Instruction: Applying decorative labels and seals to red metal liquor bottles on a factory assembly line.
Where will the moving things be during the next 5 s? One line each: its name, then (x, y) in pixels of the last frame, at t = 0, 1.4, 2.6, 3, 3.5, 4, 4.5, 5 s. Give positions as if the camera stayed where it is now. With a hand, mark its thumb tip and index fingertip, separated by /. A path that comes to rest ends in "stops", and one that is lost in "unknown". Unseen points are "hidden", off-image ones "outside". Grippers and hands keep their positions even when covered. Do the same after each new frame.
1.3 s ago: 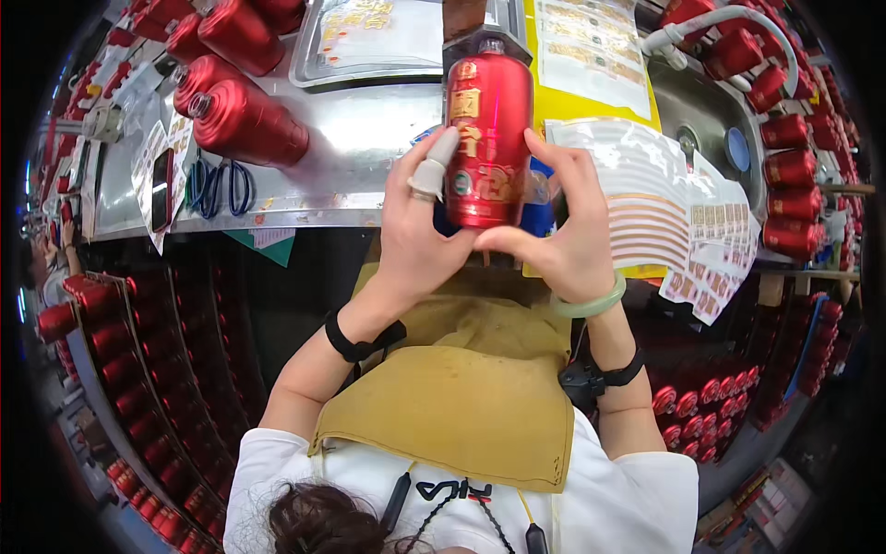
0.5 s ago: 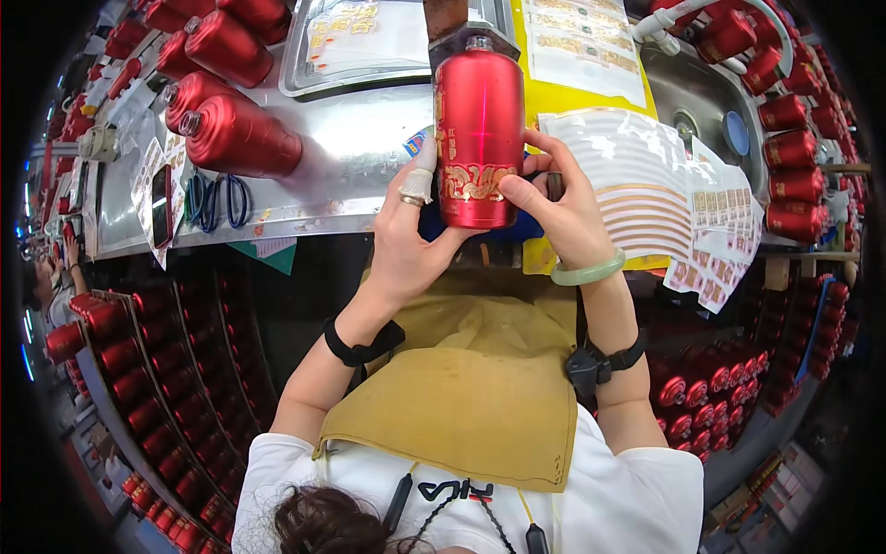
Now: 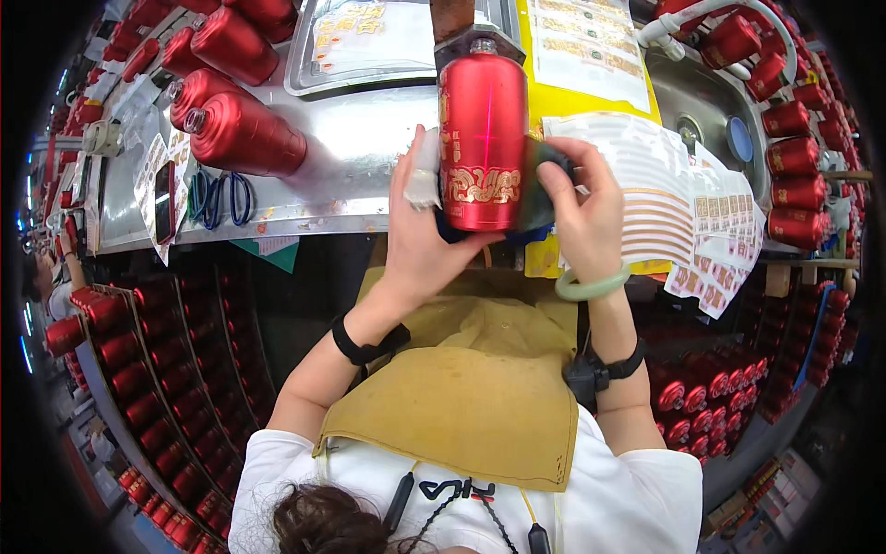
dark flat scraper: (544, 180) (500, 193) (551, 186) (560, 182) (579, 188) (551, 181) (575, 182) (579, 188)
smartphone in red case: (166, 202) (166, 202) (166, 202) (166, 202) (166, 202) (166, 202) (157, 206) (166, 184)
left hand: (492, 230)/(429, 130) (457, 164)/(445, 119) (486, 178)/(447, 117) (469, 161)/(445, 115) (478, 233)/(442, 139) (454, 221)/(450, 194) (173, 207)/(141, 220) (178, 187)/(162, 199)
right hand: (544, 167)/(548, 147) (496, 174)/(507, 154) (497, 182)/(525, 141) (510, 171)/(526, 139) (584, 174)/(581, 135) (556, 179)/(563, 153) (590, 176)/(590, 149) (593, 183)/(598, 157)

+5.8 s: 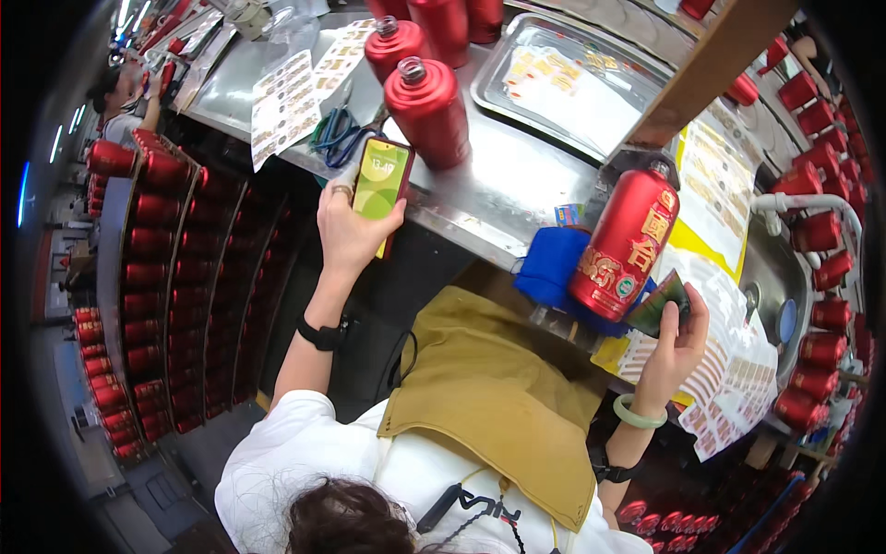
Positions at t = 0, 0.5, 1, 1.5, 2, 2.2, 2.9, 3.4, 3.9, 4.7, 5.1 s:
red liquor bottle with gold lettering: (627, 242) (627, 242) (634, 246) (629, 246) (618, 226) (635, 251) (642, 252) (629, 235) (626, 241) (625, 238) (631, 244)
dark flat scraper: (659, 305) (670, 296) (648, 296) (680, 270) (577, 297) (592, 298) (642, 301) (594, 305) (676, 260) (591, 322) (642, 265)
smartphone in red case: (381, 181) (346, 130) (353, 146) stops
left hand: (393, 202)/(361, 165) (361, 132)/(325, 128) (593, 321)/(613, 245) (586, 298)/(620, 265) (575, 288)/(578, 213) (616, 311)/(610, 225) (618, 309)/(615, 227) (593, 300)/(595, 209) (583, 294)/(595, 211) (587, 296)/(593, 217) (596, 301)/(602, 225)
right hand: (672, 305)/(684, 285) (682, 298)/(695, 275) (648, 300)/(662, 273) (681, 282)/(692, 260) (603, 307)/(602, 295) (656, 296)/(653, 285) (650, 292)/(655, 279) (624, 299)/(624, 292) (663, 277)/(665, 269) (624, 305)/(631, 298) (648, 280)/(655, 271)

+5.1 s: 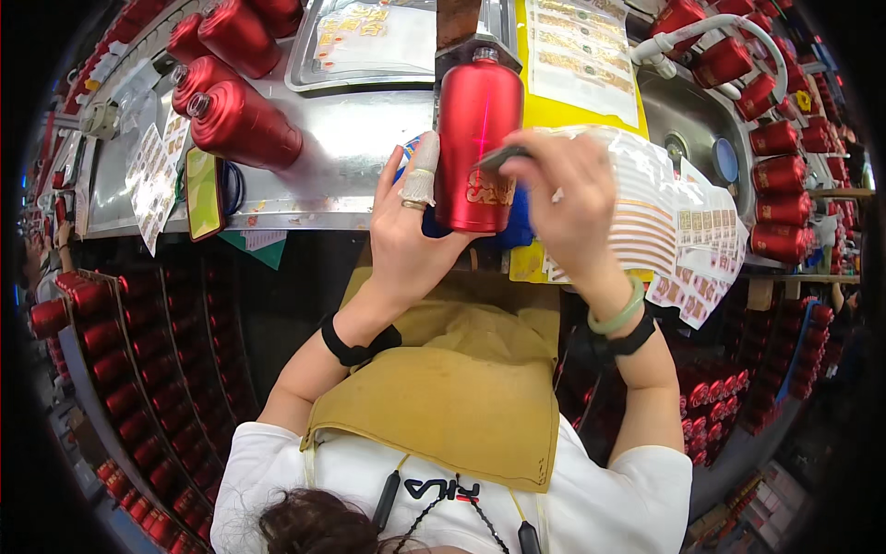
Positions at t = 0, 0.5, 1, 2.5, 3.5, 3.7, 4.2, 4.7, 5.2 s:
dark flat scraper: (498, 158) (522, 182) (540, 201) (613, 192) (564, 243) (564, 242) (563, 243) (559, 240) (570, 240)
thin gold decal strip: hidden hidden hidden (583, 202) (492, 224) stops
left hand: (480, 218)/(438, 139) (478, 217)/(429, 131) (464, 218)/(432, 141) (479, 223)/(436, 134) (460, 214)/(433, 148) (458, 215)/(432, 148) (460, 217)/(431, 150) (463, 233)/(476, 218) (457, 219)/(462, 215)
right hand: (515, 170)/(515, 157) (493, 206)/(484, 192) (543, 184)/(551, 172) (592, 197)/(603, 193) (527, 230)/(531, 233) stops

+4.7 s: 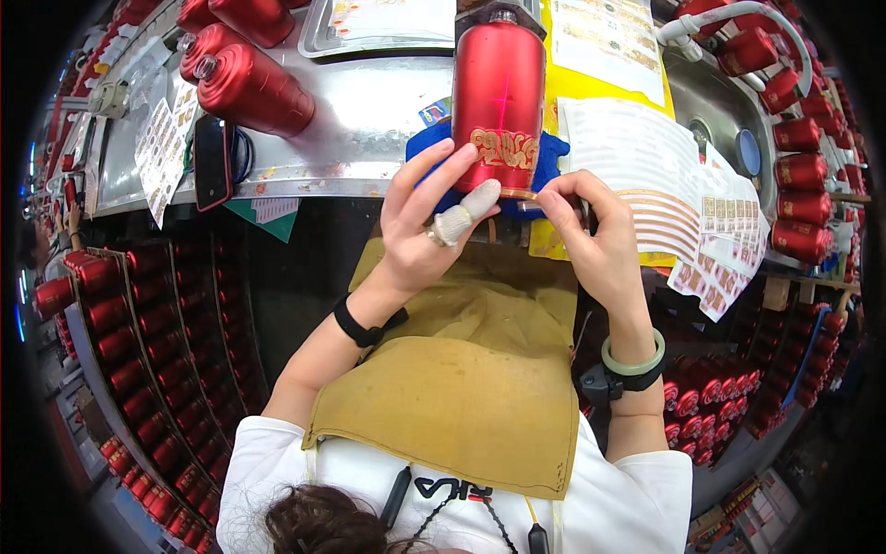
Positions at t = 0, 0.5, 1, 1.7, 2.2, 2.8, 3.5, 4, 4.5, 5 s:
dark flat scraper: (583, 213) (593, 214) (597, 213) (595, 208) (594, 211) (590, 207) (581, 206) (577, 204) (584, 202) (552, 199)
thin gold decal strip: (516, 194) (511, 192) (511, 193) (510, 192) (510, 194) (514, 192) (502, 192) (499, 189) (505, 191) (487, 190)
left hand: (480, 202)/(495, 185) (475, 187)/(480, 182) (471, 187)/(473, 177) (482, 191)/(492, 182) (473, 186)/(484, 180) (485, 186)/(498, 181) (476, 186)/(486, 178) (476, 186)/(481, 177) (478, 189)/(494, 179) (466, 187)/(470, 166)
right hand: (546, 198)/(549, 202) (547, 199)/(553, 203) (550, 199)/(562, 200) (550, 196)/(559, 198) (549, 197)/(558, 200) (546, 194)/(555, 198) (533, 195)/(549, 200) (528, 192)/(542, 194) (540, 188)/(556, 194) (507, 182)/(526, 200)

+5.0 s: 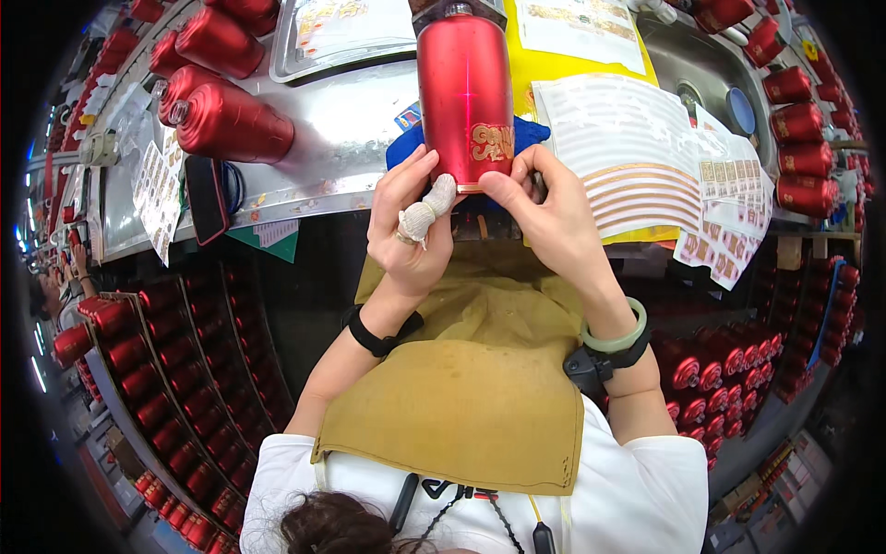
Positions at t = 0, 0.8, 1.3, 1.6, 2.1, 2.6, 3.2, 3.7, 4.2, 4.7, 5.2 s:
dark flat scraper: (537, 187) (539, 186) (575, 177) (594, 172) hidden hidden (613, 92) (569, 35) (538, 61) (542, 72) (542, 69)
square gold character decal: hidden hidden hidden hidden hidden (686, 94) (524, 103) (477, 86) stops
left hand: (449, 187)/(446, 166) (454, 189)/(451, 174) (473, 195)/(452, 168) (489, 196)/(435, 158) (452, 178)/(461, 119) (470, 187)/(400, 99) (479, 189)/(421, 99) (473, 106)/(429, 60) (488, 113)/(435, 59) (456, 85)/(446, 63) (477, 109)/(437, 64)
right hand: (488, 177)/(512, 191) (490, 178)/(509, 189) (510, 154)/(507, 180) (559, 148)/(557, 164) (731, 176)/(738, 151) (688, 98)/(693, 98) (546, 98)/(553, 92) (501, 33)/(517, 21) (467, 55)/(505, 38) (477, 57)/(507, 49) (475, 58)/(506, 47)

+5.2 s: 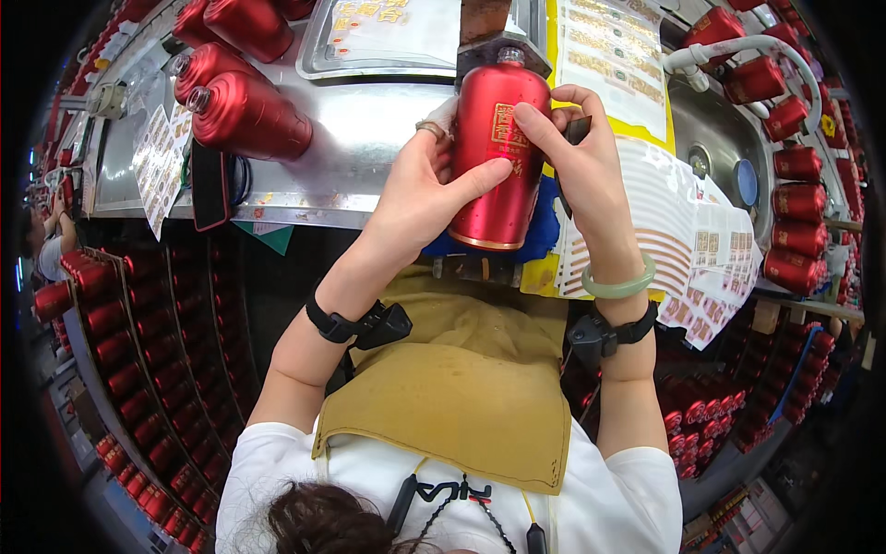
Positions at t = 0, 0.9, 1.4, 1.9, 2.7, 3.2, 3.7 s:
dark flat scraper: (576, 132) (520, 228) (518, 230) (579, 181) (572, 140) (522, 61) (607, 134)
thin gold decal strip: (487, 245) (469, 240) (468, 240) (486, 244) stops
left hand: (509, 166)/(474, 102) (496, 149)/(476, 104) (499, 150)/(475, 102) (467, 119)/(476, 97) (497, 146)/(463, 94) (502, 156)/(467, 97) (432, 85)/(480, 98)
right hand: (516, 110)/(544, 99) (523, 200)/(527, 177) (518, 203)/(525, 184) (580, 118)/(556, 117) (523, 126)/(537, 122) (545, 72)/(517, 32) (617, 110)/(605, 84)

